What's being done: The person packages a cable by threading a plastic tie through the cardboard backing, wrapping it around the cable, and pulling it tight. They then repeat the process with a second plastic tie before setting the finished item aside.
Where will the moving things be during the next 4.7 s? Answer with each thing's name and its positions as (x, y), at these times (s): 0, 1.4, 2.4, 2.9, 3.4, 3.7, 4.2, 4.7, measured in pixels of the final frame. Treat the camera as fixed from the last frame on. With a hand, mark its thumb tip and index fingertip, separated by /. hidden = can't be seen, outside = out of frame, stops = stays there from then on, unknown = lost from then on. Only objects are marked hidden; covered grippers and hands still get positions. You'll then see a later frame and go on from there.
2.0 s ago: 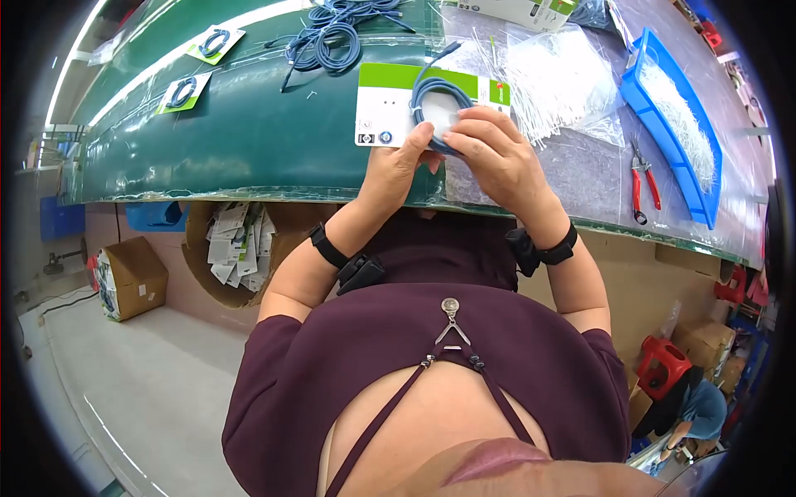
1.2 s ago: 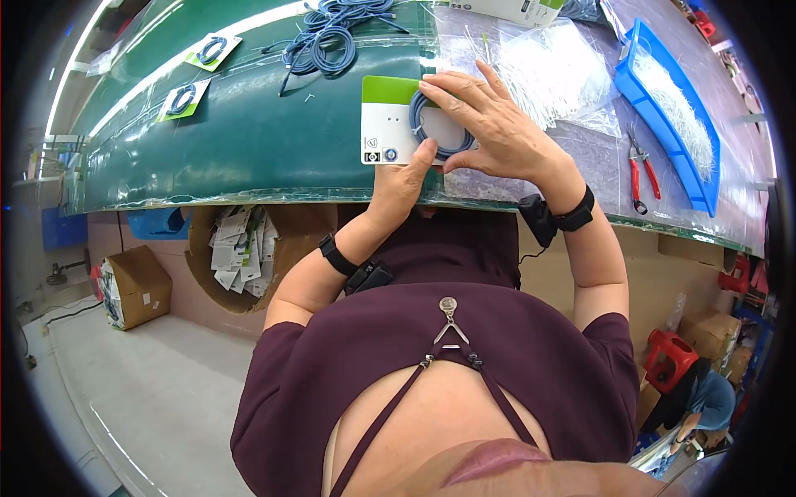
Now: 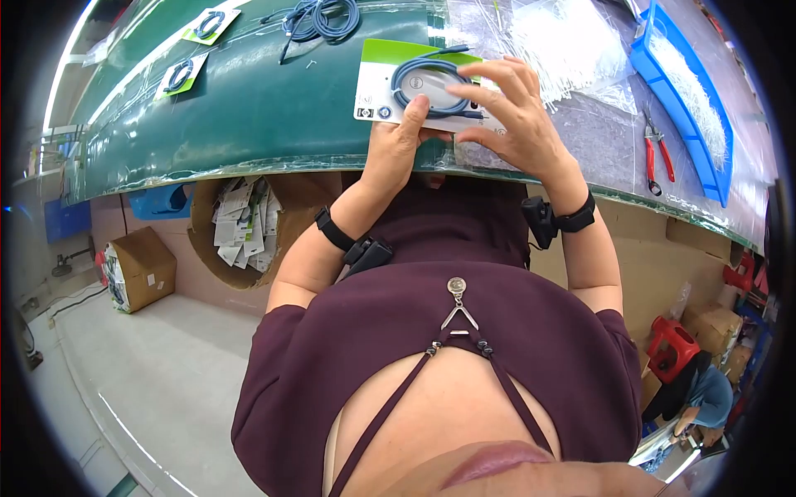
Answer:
green and white cardboard backing card: (429, 87) (432, 87) (411, 44) (417, 18) (331, 60) (334, 69) (338, 77) (476, 35)
coiled blue cable: (430, 87) (418, 80) (382, 44) (384, 19) outside outside outside (445, 20)
white plastic zip tie: hidden (515, 37) (527, 33) (468, 72) (431, 80) (423, 86) (412, 90) (443, 88)
left hand: (423, 98)/(430, 83) (416, 98)/(418, 82) (375, 60)/(386, 50) (377, 40)/(393, 30) (373, 47)/(374, 55) (369, 53)/(374, 57) (369, 62)/(374, 62) (434, 43)/(443, 30)
right hand: (466, 123)/(457, 87) (529, 46)/(531, 43) (550, 34)/(543, 27) (485, 111)/(483, 97) (490, 91)/(490, 74) (484, 98)/(477, 73) (471, 103)/(455, 77) (495, 89)/(498, 67)

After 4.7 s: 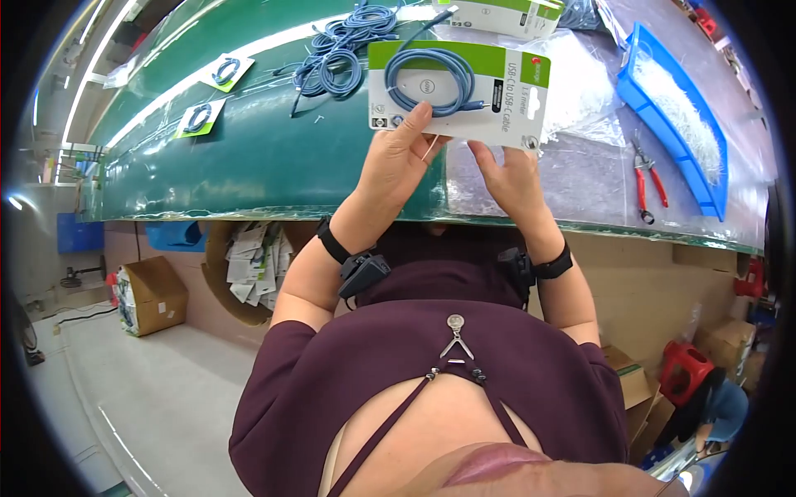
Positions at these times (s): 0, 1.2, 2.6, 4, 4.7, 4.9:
green and white cardboard backing card: (458, 94) (474, 151) (505, 183) (519, 185) (490, 103) (476, 96)
coiled blue cable: (429, 83) (540, 156) (587, 212) (590, 214) (490, 110) (473, 100)
white plastic zip tie: (430, 148) hidden hidden hidden (489, 149) (490, 119)
left hand: (420, 107)/(429, 92) (462, 152)/(465, 126) (470, 186)/(477, 157) (480, 183)/(498, 167) (476, 129)/(472, 115) (469, 126)/(464, 105)
right hand: (478, 144)/(480, 123) (471, 173)/(465, 161) (472, 191)/(473, 167) (485, 214)/(454, 204) (496, 160)/(509, 151) (504, 134)/(508, 129)

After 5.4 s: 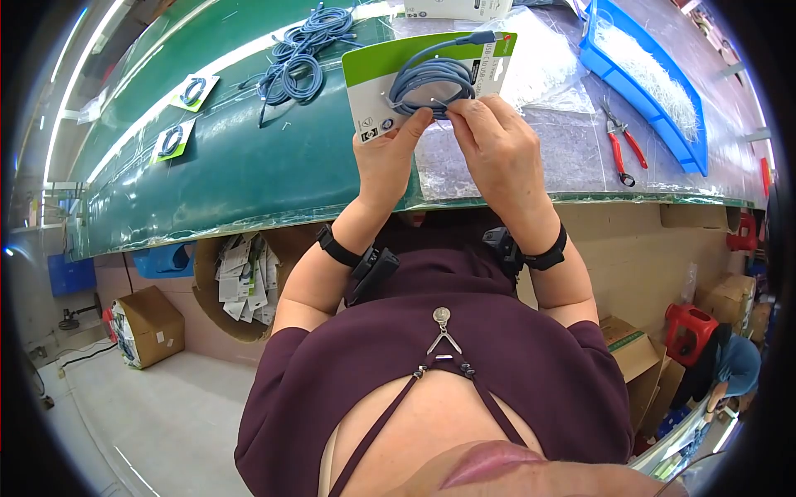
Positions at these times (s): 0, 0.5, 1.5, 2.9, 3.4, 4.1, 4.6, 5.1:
green and white cardboard backing card: (427, 82) (430, 134) (423, 109) (446, 120) (435, 107) (429, 119) (420, 112) (433, 124)
coiled blue cable: (432, 87) (459, 117) (412, 113) (447, 143) (449, 126) (443, 134) (447, 125) (459, 134)
white plastic zip tie: (439, 104) (432, 122) (421, 151) (474, 136) hidden hidden hidden hidden
left hand: (427, 112)/(417, 92) (432, 135)/(426, 112) (399, 140)/(405, 124) (399, 114)/(422, 121) (408, 118)/(426, 111) (410, 130)/(425, 122) (405, 130)/(416, 123) (424, 140)/(431, 132)
right hand: (458, 119)/(458, 108) (450, 124)/(451, 114) (434, 132)/(436, 95) (484, 113)/(487, 109) (448, 157)/(461, 108) (450, 156)/(452, 111) (436, 150)/(435, 129) (449, 163)/(447, 142)

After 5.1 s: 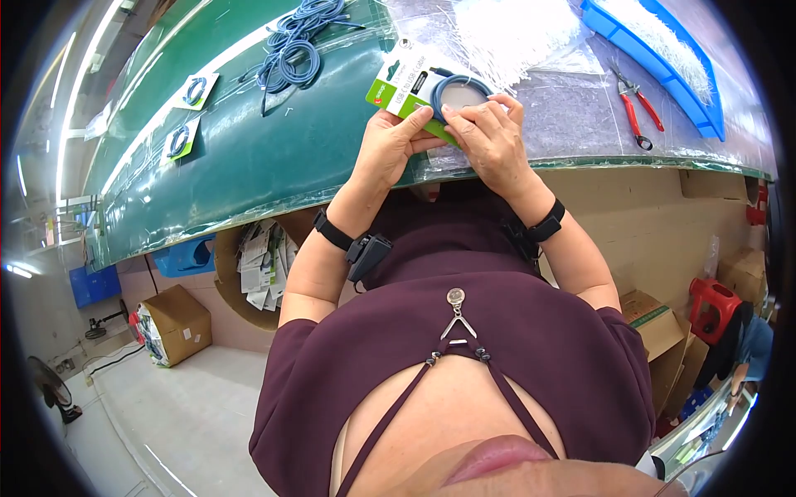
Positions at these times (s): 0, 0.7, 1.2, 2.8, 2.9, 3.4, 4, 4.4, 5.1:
green and white cardboard backing card: (432, 92) (354, 65) (390, 36) (328, 44) (330, 43) (429, 41) (407, 44) (409, 58) (411, 88)
coiled blue cable: (460, 99) (364, 57) (384, 31) hidden hidden (413, 43) (427, 40) (431, 54) (462, 122)
white plastic zip tie: hidden (347, 41) (368, 15) hidden hidden (391, 16) (411, 15) (417, 30) (415, 33)
white plastic zip tie: hidden hidden (456, 63) hidden hidden (399, 96) (409, 102) (424, 111) (432, 139)
left hand: (424, 109)/(432, 100) (339, 87)/(338, 73) (363, 64)/(372, 58) (348, 77)/(351, 69) (349, 78)/(352, 68) (382, 69)/(407, 56) (394, 71)/(400, 55) (403, 90)/(406, 71) (422, 108)/(432, 96)
right hand: (453, 131)/(448, 108) (463, 61)/(473, 58) (467, 69)/(467, 57) unknown

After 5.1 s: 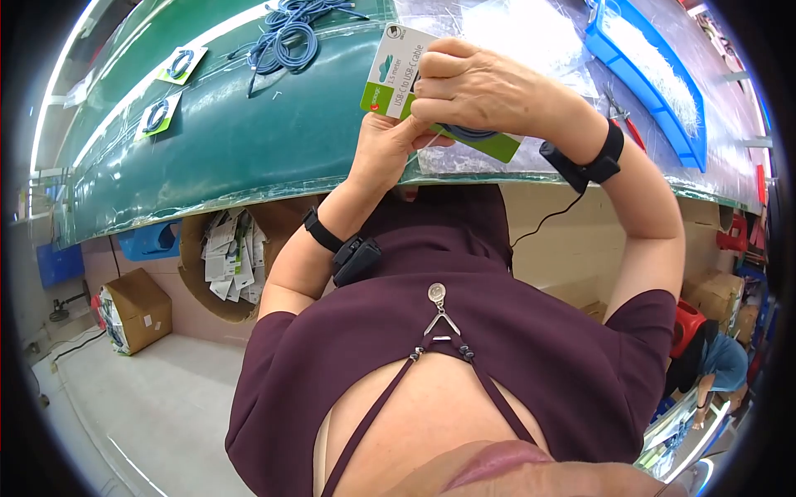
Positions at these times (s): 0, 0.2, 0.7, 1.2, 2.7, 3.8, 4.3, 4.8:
green and white cardboard backing card: (417, 87) (414, 88) (423, 64) (441, 120) (458, 152) (473, 169) stops
coiled blue cable: (465, 129) (452, 127) (446, 66) hidden hidden hidden hidden hidden
white plastic zip tie: (433, 33) (432, 34) (430, 37) hidden (504, 84) (519, 106) (517, 105) (513, 110)
white plastic zip tie: (430, 142) (419, 146) (420, 112) hidden hidden hidden hidden hidden
left hand: (425, 109)/(436, 98) (420, 113)/(430, 105) (403, 93)/(405, 77) (426, 114)/(419, 82) (434, 151)/(432, 116) (446, 168)/(452, 135) (440, 168)/(449, 127) (442, 176)/(448, 133)
right hand: (451, 113)/(420, 107) (444, 106)/(418, 98) (450, 127)/(434, 115) (442, 119)/(438, 105) (440, 152)/(438, 108) (424, 132)/(401, 102) (423, 194)/(409, 154) (433, 181)/(420, 141)

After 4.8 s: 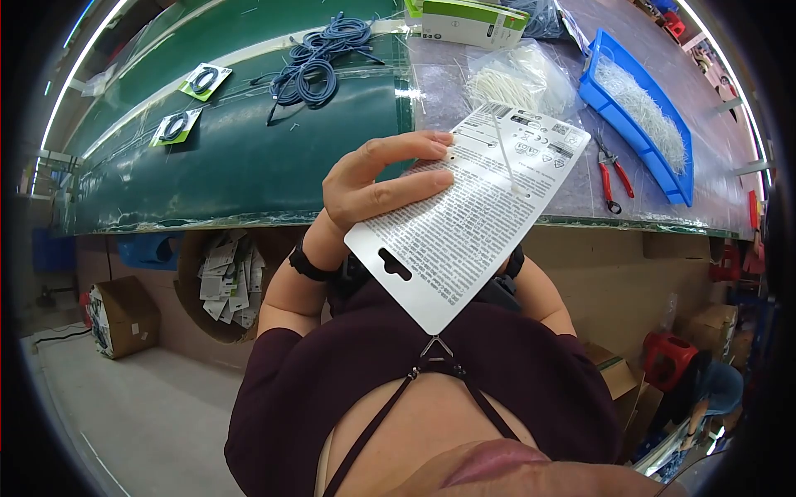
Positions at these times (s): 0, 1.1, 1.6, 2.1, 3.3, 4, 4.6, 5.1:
green and white cardboard backing card: (470, 205) (413, 107) (403, 94) (399, 92) (387, 94) (388, 86) (387, 92) (388, 95)
coiled blue cable: hidden (440, 114) (424, 100) (419, 93) (410, 92) (410, 84) (414, 87) (413, 90)
white plastic zip tie: (506, 157) (425, 83) (400, 69) (400, 67) (392, 71) (391, 61) (397, 66) (396, 70)
white plastic zip tie: hidden (484, 162) (481, 151) (449, 152) (418, 133) (411, 126) (415, 123) (416, 95)
left hand: (446, 210)/(454, 173) (397, 133)/(394, 105) (390, 127)/(389, 103) (387, 119)/(390, 100) (386, 123)/(383, 100) (382, 113)/(380, 94) (388, 118)/(382, 95) (388, 119)/(381, 95)
right hand: (435, 218)/(425, 181) (473, 163)/(474, 158) (465, 155)/(471, 146) (431, 137)/(440, 132) (427, 130)/(435, 124) (416, 131)/(424, 127) (421, 124)/(431, 117) (419, 113)/(423, 100)

